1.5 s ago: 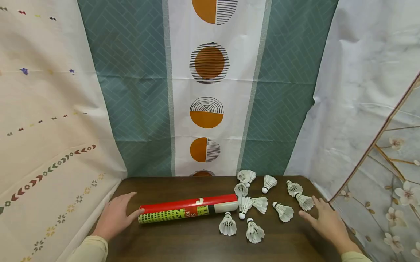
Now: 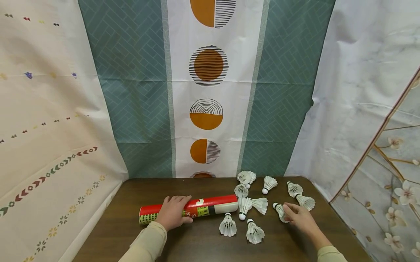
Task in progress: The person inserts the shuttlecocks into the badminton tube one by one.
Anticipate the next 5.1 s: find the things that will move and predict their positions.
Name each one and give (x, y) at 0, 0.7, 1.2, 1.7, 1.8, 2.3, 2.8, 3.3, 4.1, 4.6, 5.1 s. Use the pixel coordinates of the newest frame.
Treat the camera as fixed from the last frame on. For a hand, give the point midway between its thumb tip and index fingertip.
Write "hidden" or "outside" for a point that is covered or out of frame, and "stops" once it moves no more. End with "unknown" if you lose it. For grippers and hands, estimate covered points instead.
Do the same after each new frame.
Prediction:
red badminton tube: (188, 210) (188, 209) (176, 200) (177, 200) (180, 201) (186, 202) (189, 203) (189, 203) (188, 201) (187, 202) (184, 203)
white feather shuttlecock: (282, 212) (287, 208) (288, 203) (264, 196) (258, 196) (243, 196) (243, 200) hidden hidden hidden hidden
left hand: (190, 210) (192, 211) (177, 202) (178, 203) (182, 203) (189, 204) stops
right hand: (283, 205) (290, 205) (294, 200) (270, 192) (263, 192) (246, 196) (243, 199) (237, 201) (234, 201) (237, 201) (246, 217)

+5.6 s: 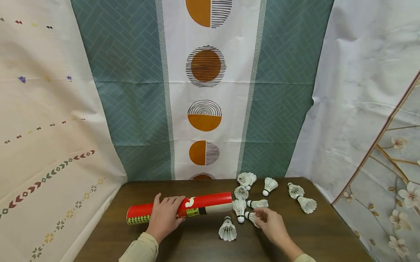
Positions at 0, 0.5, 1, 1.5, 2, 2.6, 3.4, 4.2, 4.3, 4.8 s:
red badminton tube: (180, 208) (180, 210) (180, 210) (183, 211) (185, 211) (187, 210) (189, 212) (180, 211) stops
white feather shuttlecock: (254, 218) (256, 217) (259, 209) (244, 206) (241, 206) (242, 205) (243, 209) hidden hidden hidden
white feather shuttlecock: (240, 210) (240, 210) (240, 210) (240, 210) (240, 210) (240, 210) (240, 210) (240, 210) (240, 210) (234, 216)
right hand: (253, 217) (257, 214) (261, 206) (250, 203) (238, 206) (235, 205) (233, 207) (241, 201) stops

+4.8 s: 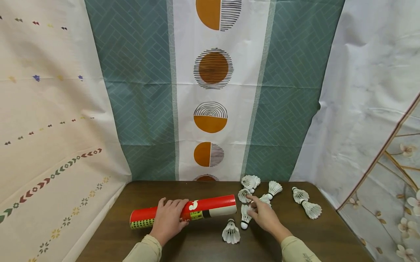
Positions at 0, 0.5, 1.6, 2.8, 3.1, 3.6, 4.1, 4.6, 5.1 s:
white feather shuttlecock: (231, 233) (231, 233) (231, 233) (231, 233) (231, 233) (231, 233) (231, 233) (231, 231) (245, 225)
right hand: (245, 206) (256, 210) (240, 205) (235, 204) (235, 206) (240, 202) (241, 212) (237, 216) (244, 217)

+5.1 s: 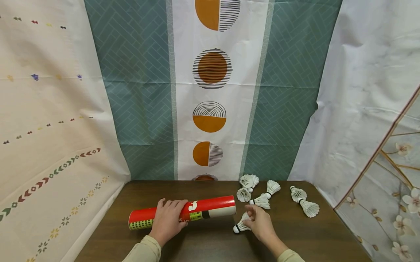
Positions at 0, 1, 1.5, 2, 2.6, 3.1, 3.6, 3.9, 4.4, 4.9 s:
red badminton tube: (182, 212) (185, 214) (187, 215) (188, 215) (191, 215) (187, 216) stops
white feather shuttlecock: (243, 224) (243, 206) (241, 208) hidden hidden hidden hidden hidden hidden hidden
right hand: (243, 216) (244, 203) (237, 206) (236, 204) (235, 204) (247, 201) (265, 198) (273, 198) (271, 198) (265, 198)

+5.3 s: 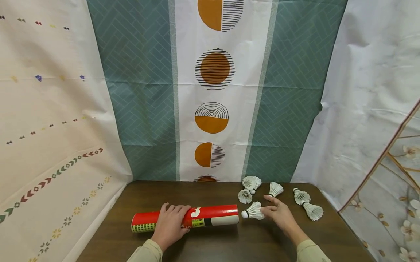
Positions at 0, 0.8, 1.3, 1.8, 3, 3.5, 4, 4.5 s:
white feather shuttlecock: (254, 211) (245, 216) (243, 216) hidden hidden hidden hidden hidden
white feather shuttlecock: (245, 196) (245, 196) (245, 196) (245, 196) (245, 196) (244, 197) (245, 200) (255, 205)
right hand: (260, 204) (244, 209) (240, 210) (237, 210) (248, 199) (246, 192) (245, 194) (260, 201)

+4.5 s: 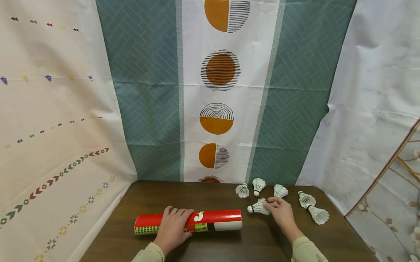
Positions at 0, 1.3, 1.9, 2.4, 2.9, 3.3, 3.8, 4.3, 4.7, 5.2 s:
white feather shuttlecock: (259, 207) (247, 217) hidden hidden hidden hidden hidden hidden hidden hidden
white feather shuttlecock: (319, 215) (319, 215) (319, 215) (319, 215) (319, 215) (319, 215) (318, 215) (310, 211) (300, 214) (275, 211)
right hand: (264, 203) (244, 212) (240, 210) (238, 210) (253, 209) (307, 206) (321, 209) (319, 205) (311, 206) (284, 203)

